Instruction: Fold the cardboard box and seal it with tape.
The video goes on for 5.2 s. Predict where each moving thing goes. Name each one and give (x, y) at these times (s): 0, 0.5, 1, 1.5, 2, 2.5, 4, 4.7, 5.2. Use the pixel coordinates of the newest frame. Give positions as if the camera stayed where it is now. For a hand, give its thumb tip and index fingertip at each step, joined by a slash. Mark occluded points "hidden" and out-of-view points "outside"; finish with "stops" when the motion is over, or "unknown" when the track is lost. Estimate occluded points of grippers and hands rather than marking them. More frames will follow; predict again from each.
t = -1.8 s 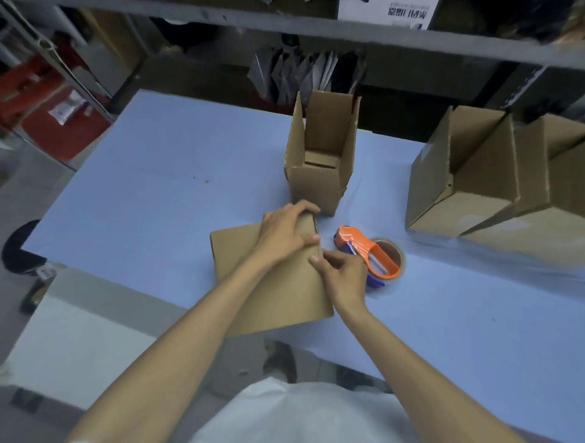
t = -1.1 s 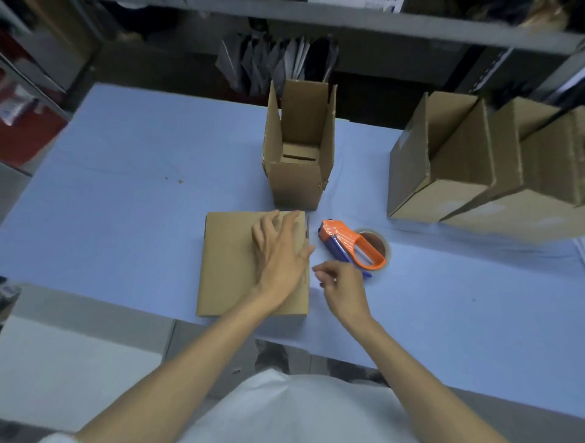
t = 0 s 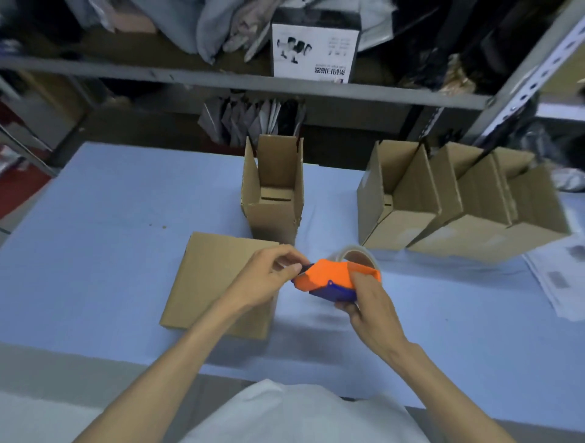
orange and blue tape dispenser: (336, 277) (319, 283) (317, 270) (318, 263) (310, 273) (338, 294) (308, 310) (324, 281) (319, 272)
left hand: (295, 266)/(308, 264) (278, 266)/(292, 260) (276, 263)/(283, 263) (277, 260)/(286, 256) (260, 274)/(273, 270) (250, 274)/(244, 280) (266, 304)/(265, 291) (264, 302)/(276, 300) (282, 262)/(294, 266)
right hand: (349, 303)/(338, 279) (319, 317)/(331, 275) (322, 293)/(324, 258) (312, 290)/(324, 250) (308, 297)/(315, 260) (337, 317)/(340, 280) (306, 323)/(304, 288) (321, 293)/(324, 259) (316, 299)/(317, 247)

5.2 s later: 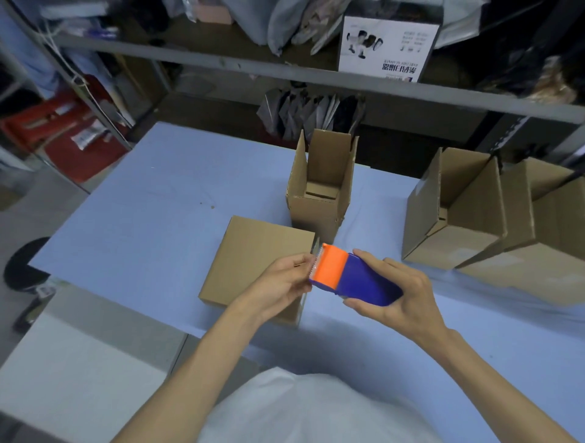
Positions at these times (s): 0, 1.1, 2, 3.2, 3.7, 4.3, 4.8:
brown cardboard box: (259, 269) (259, 269) (259, 269) (261, 269) (264, 266) (306, 256) (297, 278)
orange and blue tape dispenser: (355, 276) (341, 275) (351, 274) (355, 263) (364, 276) (387, 282) (387, 282)
left hand: (318, 259)/(329, 265) (291, 264)/(295, 262) (291, 257)/(289, 259) (298, 273)/(313, 271) (311, 252)/(312, 231) (312, 233)/(289, 218) (292, 274)/(265, 255)
right hand: (347, 303)/(356, 250) (338, 299)/(340, 255) (346, 291)/(352, 250) (348, 278)/(362, 251) (363, 292)/(361, 258) (349, 267)/(357, 250) (316, 269)/(343, 236)

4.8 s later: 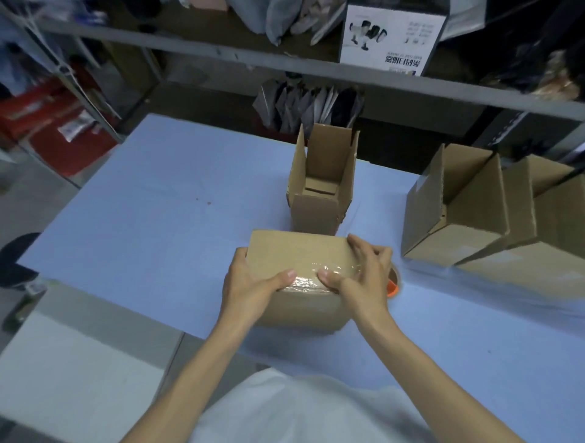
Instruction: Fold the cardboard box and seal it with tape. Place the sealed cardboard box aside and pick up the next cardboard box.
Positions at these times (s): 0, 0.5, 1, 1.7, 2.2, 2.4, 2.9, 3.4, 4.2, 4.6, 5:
brown cardboard box: (302, 279) (299, 279) (295, 277) (296, 272) (295, 272) (302, 270) (357, 269) (410, 238) (396, 181) stops
left hand: (296, 275)/(267, 255) (297, 268)/(264, 252) (289, 250)/(246, 221) (294, 252)/(290, 241) (283, 286)/(294, 244) (266, 229)/(263, 202) (327, 257)/(331, 252) (376, 206)/(373, 196) (375, 156)/(376, 142) (379, 162)/(379, 150) (356, 174)/(352, 170)
right hand: (320, 269)/(346, 235) (328, 251)/(347, 229) (318, 251)/(326, 224) (312, 267)/(306, 236) (308, 281)/(308, 246) (320, 280)/(328, 245) (407, 262)/(424, 223) (456, 244)/(471, 197) (425, 185)/(436, 146) (433, 186)/(434, 159) (430, 176)/(438, 145)

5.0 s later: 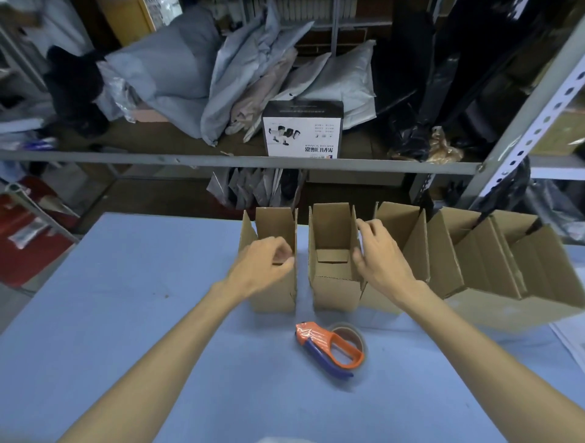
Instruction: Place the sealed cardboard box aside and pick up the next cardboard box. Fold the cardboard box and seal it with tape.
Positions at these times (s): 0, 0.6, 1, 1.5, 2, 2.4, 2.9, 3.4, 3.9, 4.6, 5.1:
brown cardboard box: (270, 260) (231, 314) (207, 316) (213, 384) (221, 376) (217, 374) (202, 375) stops
orange and blue tape dispenser: (331, 348) (331, 348) (331, 348) (331, 348) (331, 348) (323, 349) (315, 358) (302, 385) (289, 379) (292, 381) (307, 379)
left hand: (292, 257)/(289, 253) (197, 272)/(220, 272) (175, 311)/(168, 276) (226, 326)/(237, 312) (270, 332)/(272, 339) (274, 383)/(249, 327) (260, 357)/(262, 319) (273, 355)/(281, 357) (256, 359)/(260, 365) (242, 351)/(240, 356) (226, 344)/(228, 347)
right hand: (358, 247)/(358, 219) (251, 306)/(239, 278) (228, 293)/(226, 295) (240, 340)/(243, 336) (270, 381)/(274, 394) (314, 368)/(335, 345) (330, 380)/(332, 371) (310, 407)/(315, 356) (290, 406)/(299, 361) (298, 406)/(308, 370) (315, 406)/(322, 375)

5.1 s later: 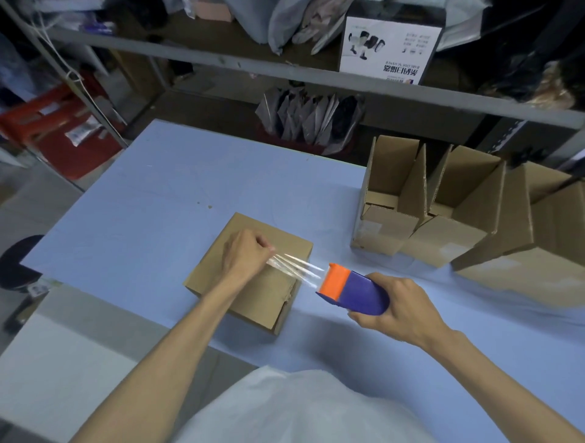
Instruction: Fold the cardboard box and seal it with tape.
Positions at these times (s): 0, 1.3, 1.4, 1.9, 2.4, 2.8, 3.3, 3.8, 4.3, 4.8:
brown cardboard box: (249, 272) (248, 273) (248, 272) (250, 274) (249, 271) (249, 260) stops
orange and blue tape dispenser: (354, 290) (340, 287) (339, 287) (325, 284) (343, 279) (351, 266) (342, 267) (319, 270) (339, 295) (337, 298)
left hand: (271, 251)/(274, 254) (272, 259)/(258, 258) (276, 258)/(254, 256) (293, 275)/(293, 263) (291, 274)/(303, 274) (287, 264)/(310, 261) (309, 248)/(315, 256) (282, 255)/(288, 260) (270, 256)/(266, 261) (273, 260)/(258, 253)
right hand: (353, 318)/(363, 294) (341, 308)/(355, 289) (341, 307)/(356, 291) (329, 300)/(344, 281) (347, 298)/(364, 287) (346, 287)/(358, 266) (330, 295)/(341, 253) (313, 295)/(325, 271) (339, 321)/(352, 305) (338, 324)/(349, 310)

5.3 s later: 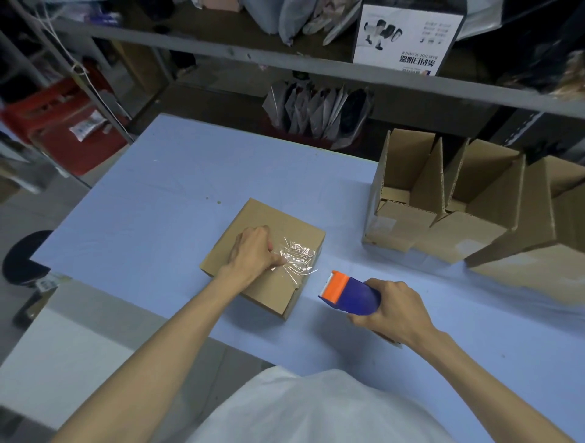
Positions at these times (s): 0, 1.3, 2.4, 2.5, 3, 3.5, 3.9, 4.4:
brown cardboard box: (263, 258) (269, 252) (277, 244) (284, 250) (284, 274) (285, 282) stops
orange and blue tape dispenser: (351, 294) (358, 275) (383, 286) stops
left hand: (288, 259)/(265, 248) (309, 262)/(317, 266) (308, 206)/(287, 176) (303, 209)/(286, 181) (271, 250)/(266, 231) (265, 249)/(243, 223) (256, 247)/(252, 230) (286, 254)/(278, 256)
right hand: (351, 318)/(363, 300) (357, 291)/(376, 282) (316, 252)/(325, 239) (306, 246)/(329, 224) (288, 250)/(300, 224) (298, 242)/(322, 228) (317, 234)/(315, 230) (293, 251)/(287, 252)

